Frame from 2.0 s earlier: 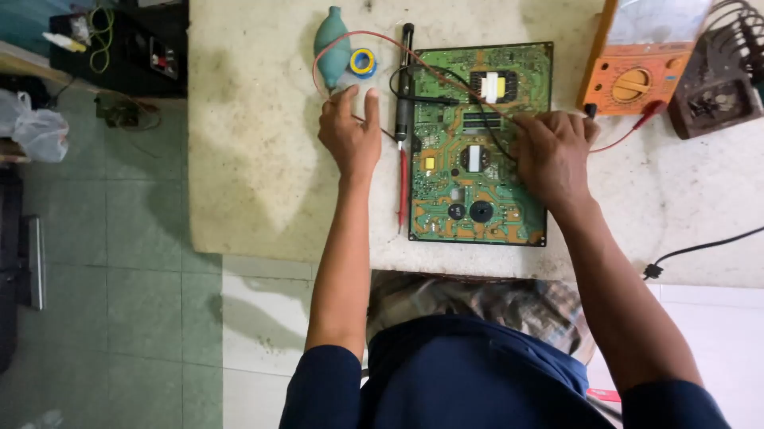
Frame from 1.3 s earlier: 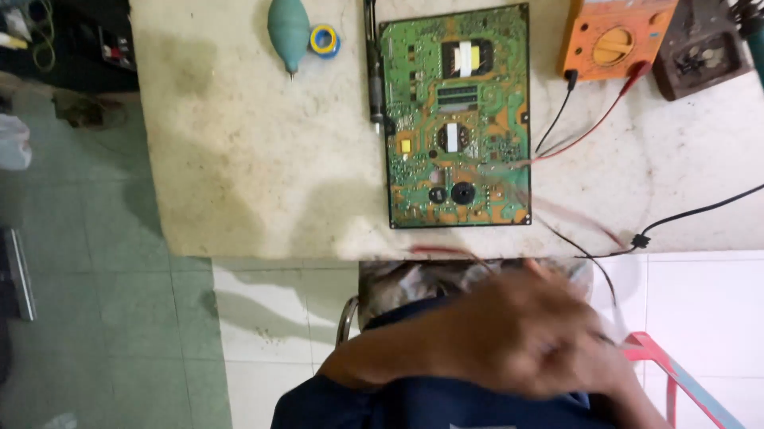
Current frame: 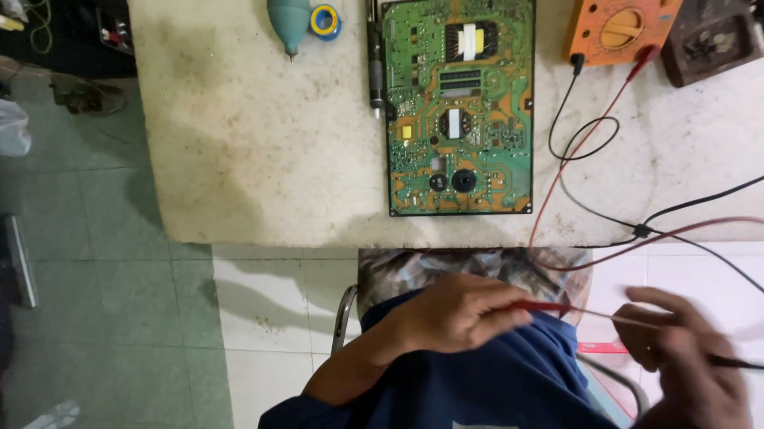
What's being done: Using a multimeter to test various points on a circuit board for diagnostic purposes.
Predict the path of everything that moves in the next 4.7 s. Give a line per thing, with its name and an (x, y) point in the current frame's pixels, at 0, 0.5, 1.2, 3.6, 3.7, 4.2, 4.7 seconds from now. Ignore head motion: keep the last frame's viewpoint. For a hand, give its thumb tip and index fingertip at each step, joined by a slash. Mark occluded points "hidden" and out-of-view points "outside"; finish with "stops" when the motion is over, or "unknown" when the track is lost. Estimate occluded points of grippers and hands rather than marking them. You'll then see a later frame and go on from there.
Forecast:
red multimeter probe: (531, 306) (469, 348) (433, 365) (358, 163) (358, 163) (358, 163) (336, 159)
black multimeter probe: (726, 361) (656, 351) (566, 338) (647, 156) (647, 156) (647, 156) (639, 133)
left hand: (523, 320)/(530, 309) (491, 361)/(487, 316) (462, 361)/(478, 334) (336, 163)/(333, 152) (316, 165)/(312, 158) (335, 170)/(352, 143) (347, 153)/(352, 143)
right hand: (661, 334)/(639, 317) (710, 350)/(730, 364) (512, 325)/(500, 328) (738, 88)/(703, 74) (688, 102)/(661, 82) (600, 162)/(593, 140) (642, 150)/(670, 118)

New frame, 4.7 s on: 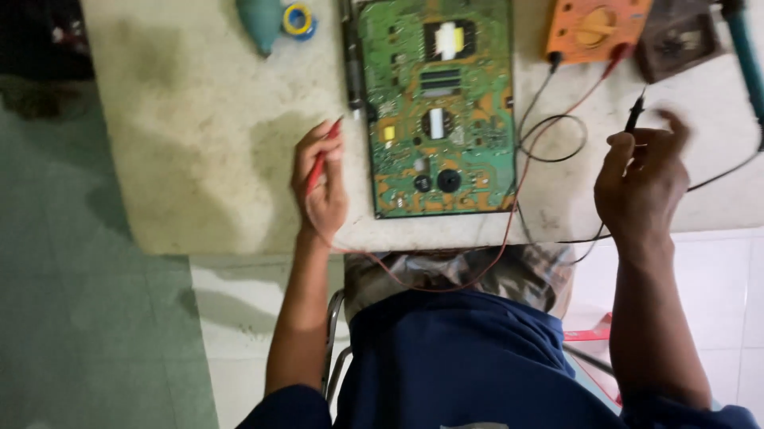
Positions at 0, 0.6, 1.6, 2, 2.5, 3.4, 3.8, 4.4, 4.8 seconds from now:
red multimeter probe: (321, 158) (356, 144) (338, 119) (358, 115) (363, 126) (389, 117) (390, 117) (424, 113) (425, 113)
black multimeter probe: (632, 123) (534, 114) (582, 65) (515, 71) (519, 90) (509, 78) (511, 80) (511, 75) (525, 73)
left hand: (331, 152)/(336, 141) (371, 136)/(367, 130) (352, 123)/(346, 111) (376, 118)/(367, 99) (381, 123)/(376, 112) (410, 118)/(407, 104) (409, 116)/(407, 103) (441, 116)/(441, 94) (442, 118)/(443, 97)
right hand: (625, 140)/(651, 108) (510, 120)/(520, 116) (573, 102)/(570, 85) (514, 95)/(519, 84) (515, 112)/(520, 109) (501, 107)/(506, 101) (501, 107)/(505, 100) (500, 105)/(504, 98) (510, 98)/(514, 94)

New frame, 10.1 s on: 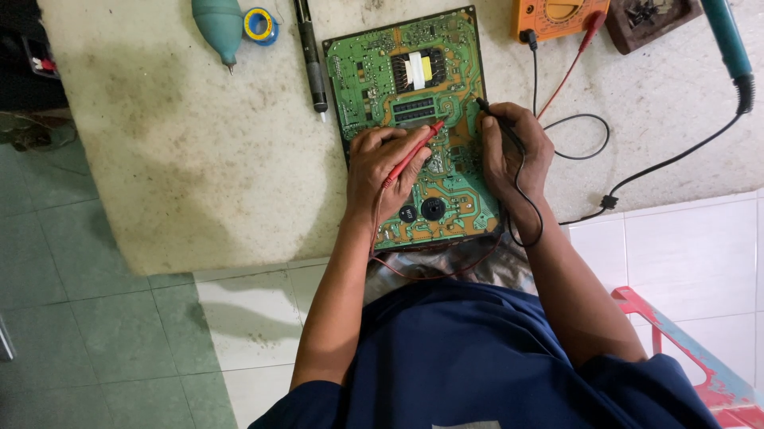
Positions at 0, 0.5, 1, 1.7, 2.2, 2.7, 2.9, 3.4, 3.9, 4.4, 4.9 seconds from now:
black multimeter probe: (501, 124) (501, 125) (511, 94) (503, 70) stops
right hand: (489, 118)/(489, 110) (488, 119)/(488, 110) (501, 86)/(501, 84) (495, 62)/(493, 59) stops

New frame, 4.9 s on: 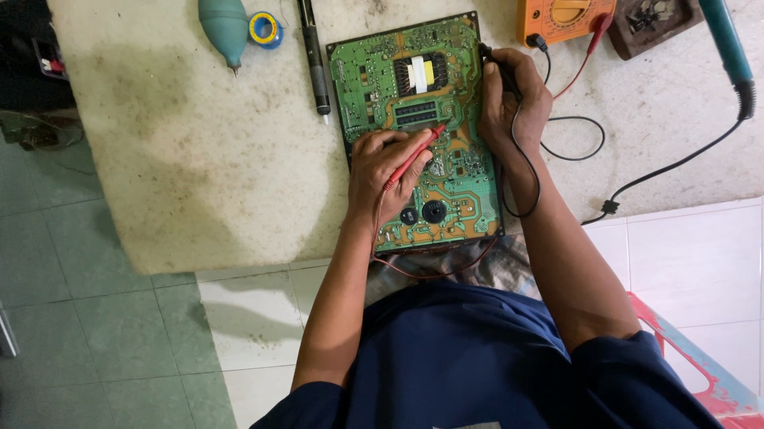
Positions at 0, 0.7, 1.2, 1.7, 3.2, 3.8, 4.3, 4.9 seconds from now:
red multimeter probe: (417, 154) (416, 153) (417, 153) (417, 154) (415, 155) (415, 156) (431, 129) (440, 115)
left hand: (426, 156)/(427, 134) (426, 156)/(427, 134) (427, 156)/(428, 135) (426, 155)/(428, 135) (427, 155)/(428, 135) (427, 155)/(428, 135) (443, 131)/(444, 107) (452, 118)/(449, 90)

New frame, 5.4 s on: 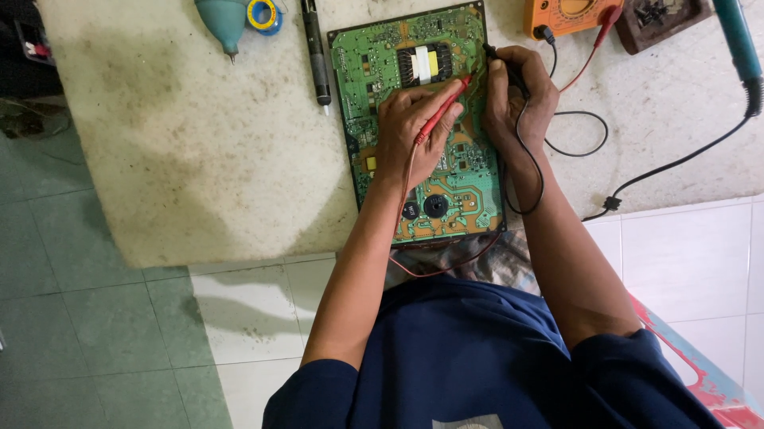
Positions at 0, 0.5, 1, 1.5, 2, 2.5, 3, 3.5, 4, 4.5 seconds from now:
black multimeter probe: (507, 68) (504, 63) (502, 62) (503, 61) (500, 48) (499, 44) (499, 44) (536, 77) (530, 117) (523, 109)
right hand: (500, 63)/(497, 58) (496, 59)/(495, 50) (494, 59)/(493, 48) (493, 59)/(493, 49) (491, 44)/(488, 35) (491, 41)/(489, 31) (490, 42)/(488, 32) (517, 71)/(526, 68) (519, 113)/(520, 108) (514, 105)/(513, 99)

